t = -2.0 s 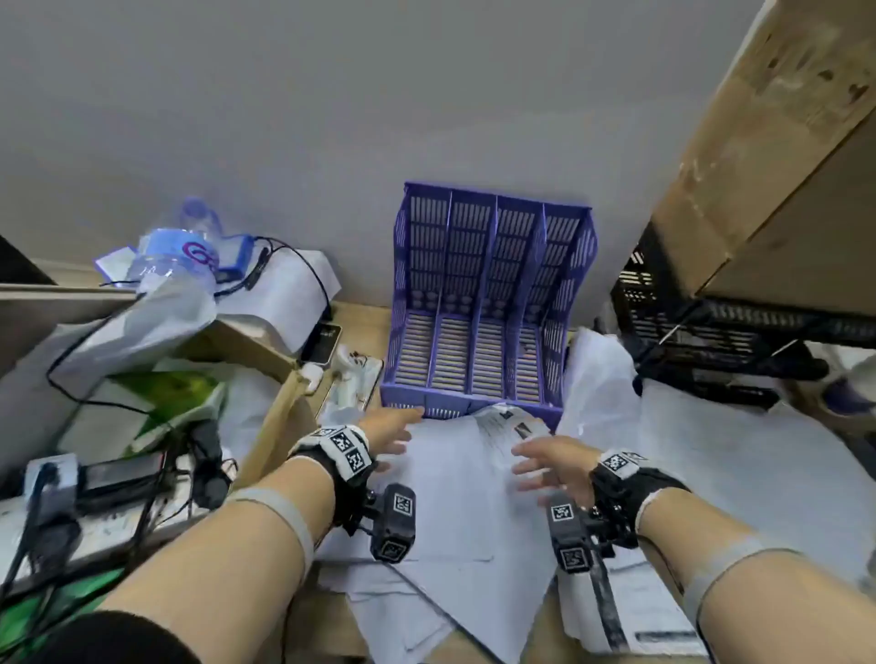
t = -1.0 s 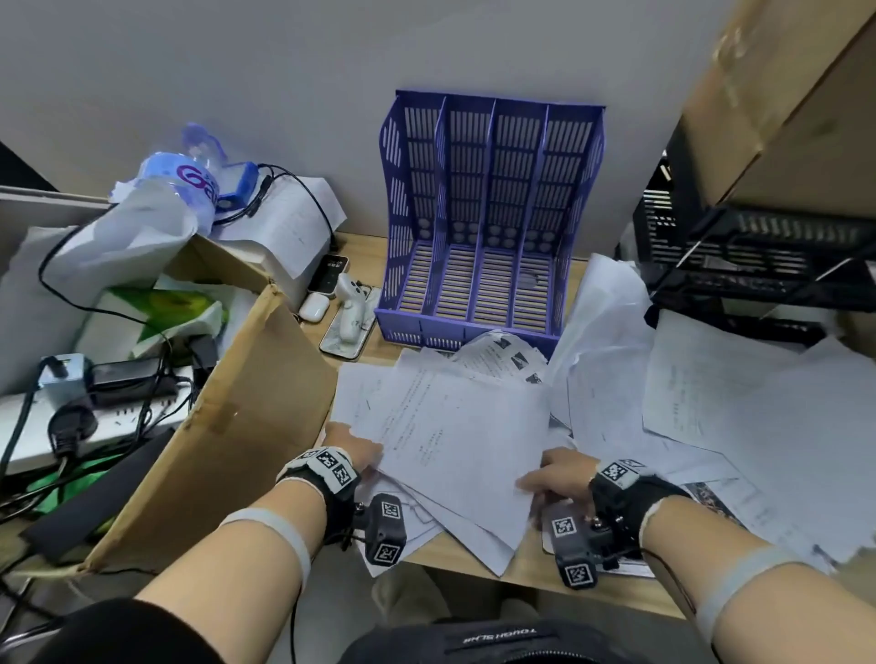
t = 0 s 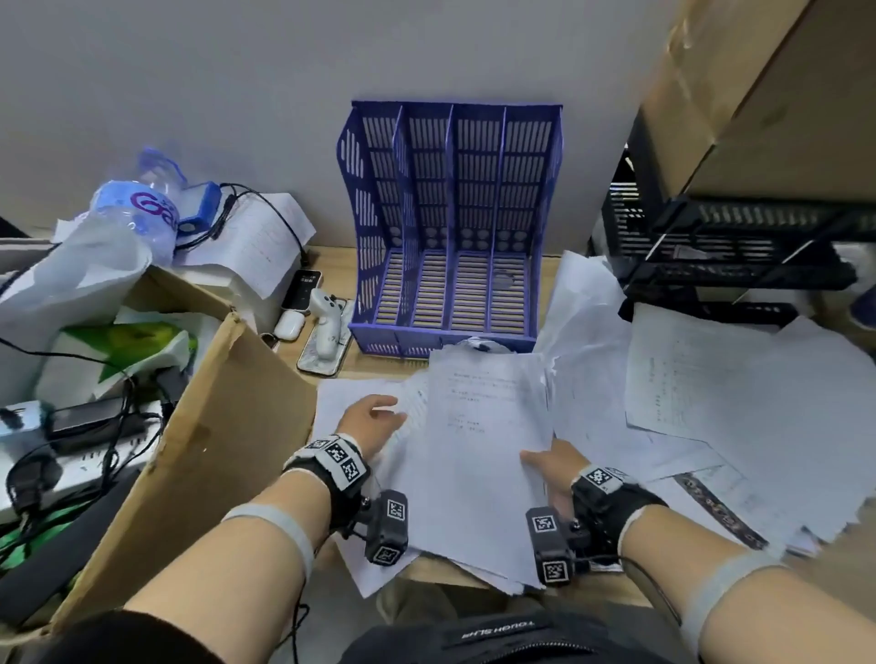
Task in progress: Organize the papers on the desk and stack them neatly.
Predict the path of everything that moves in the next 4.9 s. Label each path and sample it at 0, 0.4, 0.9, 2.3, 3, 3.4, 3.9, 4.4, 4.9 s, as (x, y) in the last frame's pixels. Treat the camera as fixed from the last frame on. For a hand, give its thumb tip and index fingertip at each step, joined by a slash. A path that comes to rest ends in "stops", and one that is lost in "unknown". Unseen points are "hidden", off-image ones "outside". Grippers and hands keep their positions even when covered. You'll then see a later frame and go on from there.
stack of white papers: (472, 459) (477, 467) (459, 452) (406, 413) (395, 462) (407, 475) (402, 440) (405, 391) (435, 467)
left hand: (405, 413)/(398, 402) (433, 403)/(409, 374) (423, 404)/(426, 386) (348, 403)/(345, 402) (346, 484)/(319, 463) (351, 476)/(340, 459) (346, 450)/(323, 437) (359, 402)/(360, 401) (386, 432)/(377, 426)
right hand: (517, 458)/(521, 452) (531, 473)/(533, 471) (508, 444)/(537, 435) (426, 365)/(429, 369) (407, 416)/(389, 418) (407, 425)/(386, 418) (403, 382)/(370, 369) (438, 371)/(445, 348) (468, 470)/(483, 471)

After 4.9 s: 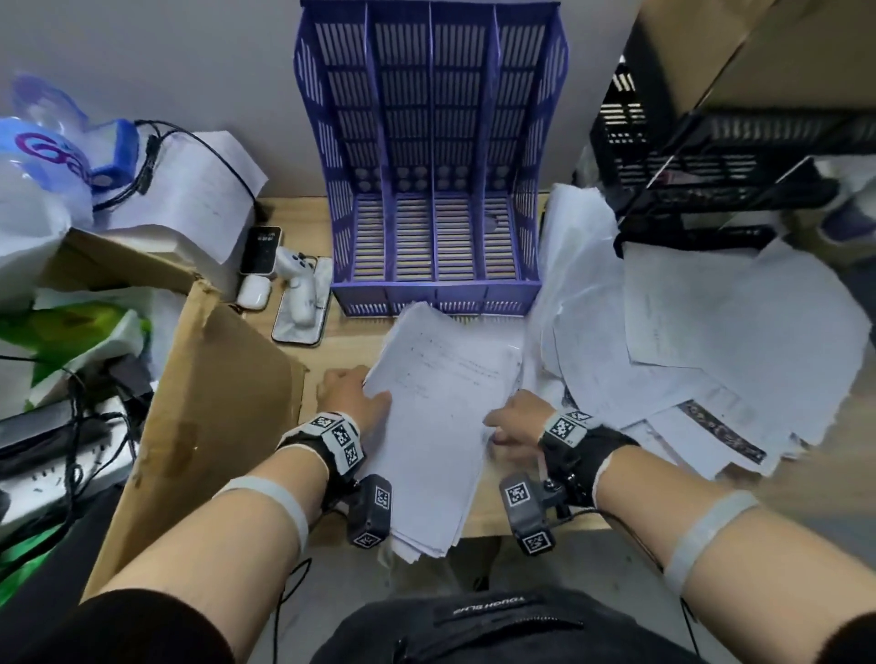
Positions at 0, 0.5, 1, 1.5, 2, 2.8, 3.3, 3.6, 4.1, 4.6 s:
stack of white papers: (435, 424) (427, 416) (409, 357) (389, 419) (403, 424) (369, 493) stops
bunch of faintly written sheets: (602, 363) (602, 363) (602, 363) (602, 363) (602, 363) (614, 348) (568, 355) (459, 368) (413, 437) (396, 395)
bunch of printed text pages: (575, 260) (575, 260) (575, 260) (575, 260) (575, 260) (575, 260) (575, 260) (575, 260) (575, 260) (588, 300)
printed sheets with black stripe: hidden hidden hidden hidden hidden hidden hidden (769, 423) (769, 423) (750, 376)
left hand: (388, 396)/(375, 391) (388, 394)/(384, 385) (362, 372)/(346, 338) (324, 389)/(319, 393) (396, 367)/(382, 351) (595, 394)/(591, 388) (471, 327)/(505, 301) (370, 301)/(384, 284) (437, 372)/(441, 364) (577, 358)/(545, 346)
right hand: (480, 425)/(494, 424) (465, 416)/(475, 396) (463, 356)/(448, 327) (441, 426)/(428, 410) (495, 416)/(487, 405) (661, 411)/(654, 395) (628, 324)/(628, 273) (519, 364)/(510, 363) (479, 428)/(467, 412) (686, 439)/(689, 410)

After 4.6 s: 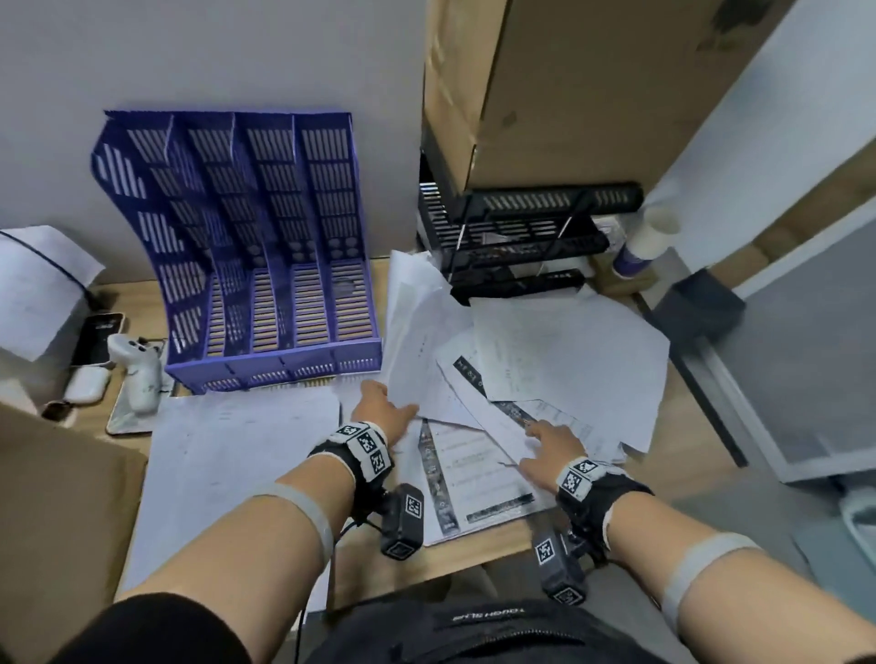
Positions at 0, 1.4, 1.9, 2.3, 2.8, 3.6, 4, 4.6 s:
bunch of printed text pages: (424, 349) (380, 305) (315, 340) (222, 414) (203, 508) (223, 464) stops
printed sheets with black stripe: (500, 404) (425, 365) (427, 425) (457, 484) (457, 484) (448, 407) (410, 426) (391, 413)
left hand: (417, 405)/(390, 397) (350, 363)/(361, 349) (249, 318)/(273, 320) (100, 332)/(133, 352) (183, 436)/(164, 407) (405, 376)/(399, 374) (345, 390)/(348, 382) (324, 375)/(322, 370)
right hand: (521, 464)/(526, 436) (446, 441)/(411, 412) (403, 361)/(421, 312) (289, 371)/(289, 353) (283, 496)/(279, 484) (495, 420)/(490, 399) (445, 368)/(438, 333) (427, 353)/(423, 334)

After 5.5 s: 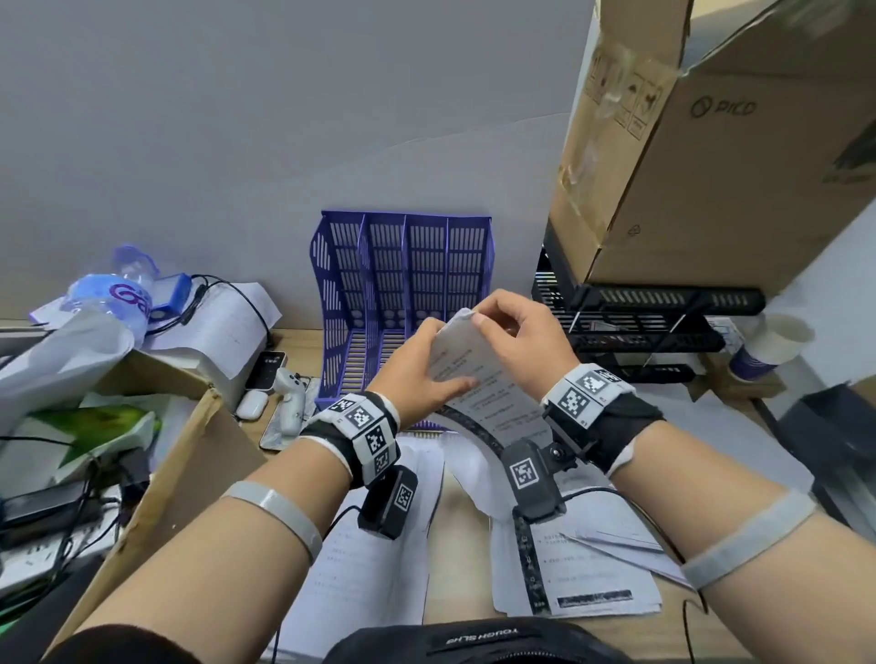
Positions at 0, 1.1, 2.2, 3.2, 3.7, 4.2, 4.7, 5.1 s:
printed sheets with black stripe: (486, 397) (359, 525) (354, 482) hidden hidden hidden hidden hidden
curled sheets with printed list: (524, 367) (524, 367) (503, 389) (348, 508) (349, 496) stops
thick pile of printed papers: (575, 561) (575, 561) (575, 561) (575, 561) (575, 561) (585, 504) (587, 497) (559, 499)
left hand: (474, 378)/(456, 349) (397, 460)/(396, 455) (468, 418)/(472, 416) (297, 502)/(279, 486) (489, 500)/(474, 480) (538, 495)/(535, 495) (535, 473)/(533, 490) (537, 517)/(528, 491)
right hand: (477, 316)/(474, 327) (408, 534)/(408, 536) (548, 429)/(546, 422) (397, 545)/(385, 537) (545, 517)/(538, 505) (609, 567)/(614, 496) (605, 526)/(578, 507) (576, 550)/(548, 518)

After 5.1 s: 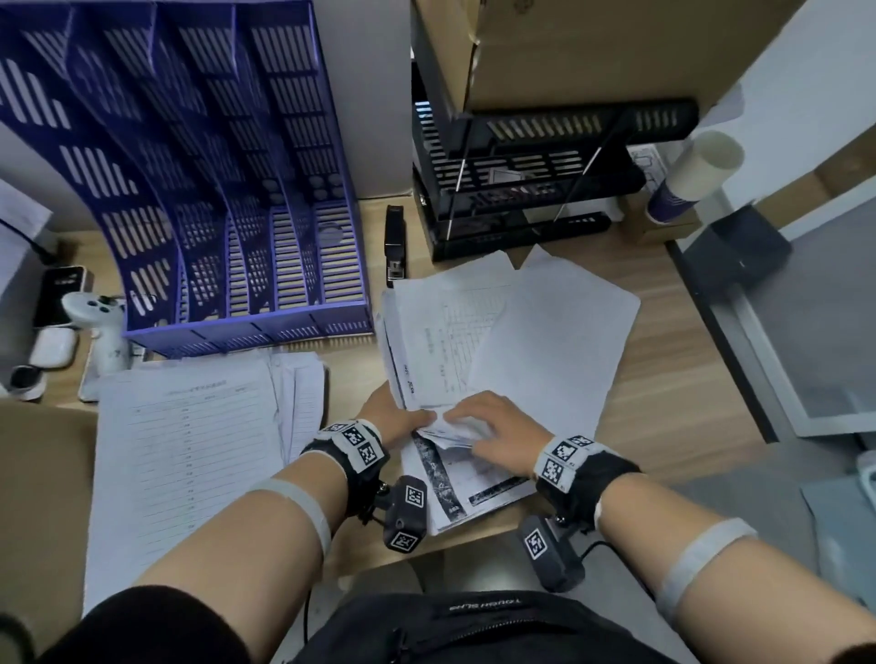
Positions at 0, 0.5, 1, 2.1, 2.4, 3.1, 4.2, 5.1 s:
thick pile of printed papers: (452, 404) (449, 401) (358, 386) (237, 465) (204, 556) stops
sheet with printed table: (452, 329) (452, 329) (452, 329) (452, 329) (452, 329) (518, 284) (409, 421) (291, 378)
blank white sheet: (554, 342) (554, 342) (554, 342) (554, 342) (554, 342) (589, 305) (495, 402) (489, 371)
left hand: (435, 419)/(427, 390) (422, 425)/(418, 409) (300, 408)/(293, 421) (203, 438)/(200, 410) (374, 385)/(379, 377) (484, 359)/(484, 364) (339, 436)/(345, 430) (153, 350)/(171, 333)
right hand: (475, 449)/(447, 418) (480, 440)/(437, 396) (431, 383)/(466, 367) (311, 445)/(314, 404) (469, 403)/(475, 373) (553, 409)/(559, 355) (541, 417)/(551, 418) (510, 411)/(505, 404)

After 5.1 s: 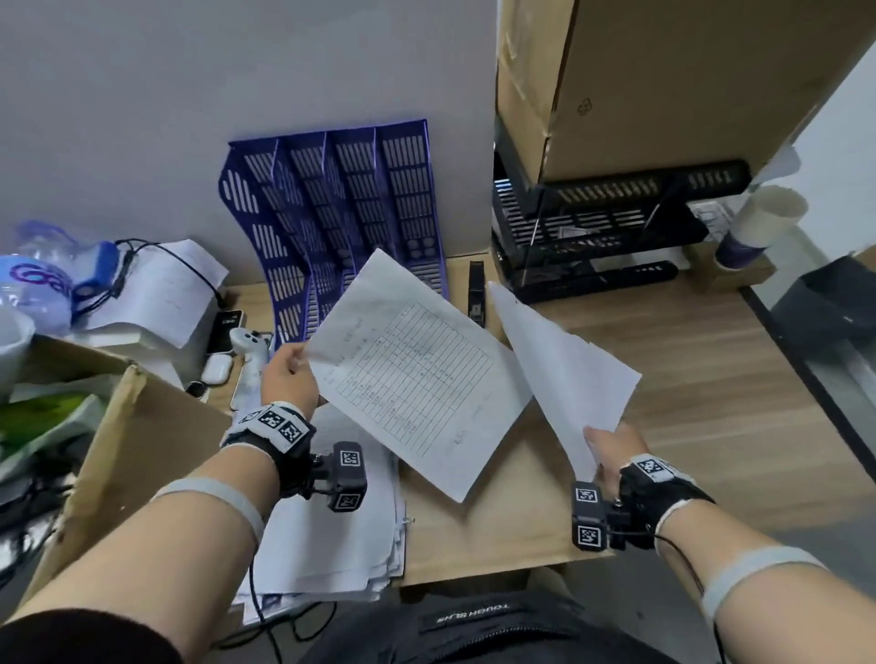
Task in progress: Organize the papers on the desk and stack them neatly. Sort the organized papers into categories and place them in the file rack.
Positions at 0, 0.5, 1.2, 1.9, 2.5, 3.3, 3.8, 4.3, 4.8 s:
stack of white papers: hidden hidden hidden hidden (337, 485) (372, 490) (381, 474) (413, 330) (444, 342)
sheet with printed table: (415, 370) (271, 352) (183, 248) (358, 440) (347, 501) (372, 511) (382, 494) (422, 360) (448, 362)
blank white sheet: (568, 376) (414, 466) (344, 444) hidden hidden hidden hidden hidden hidden
left hand: (304, 360)/(315, 349) (139, 339)/(157, 317) outside/(17, 198) (270, 438)/(247, 420) (293, 506)/(266, 509) (343, 480)/(307, 477) (343, 469)/(342, 458) (360, 356)/(345, 315) (399, 321)/(391, 295)
right hand: (587, 436)/(581, 431) (446, 479)/(442, 463) (397, 436)/(443, 404) (412, 387)/(409, 397) (403, 466)/(410, 467) (405, 471)/(420, 454) (409, 459)/(419, 449) (468, 341)/(475, 327) (496, 352)/(501, 343)

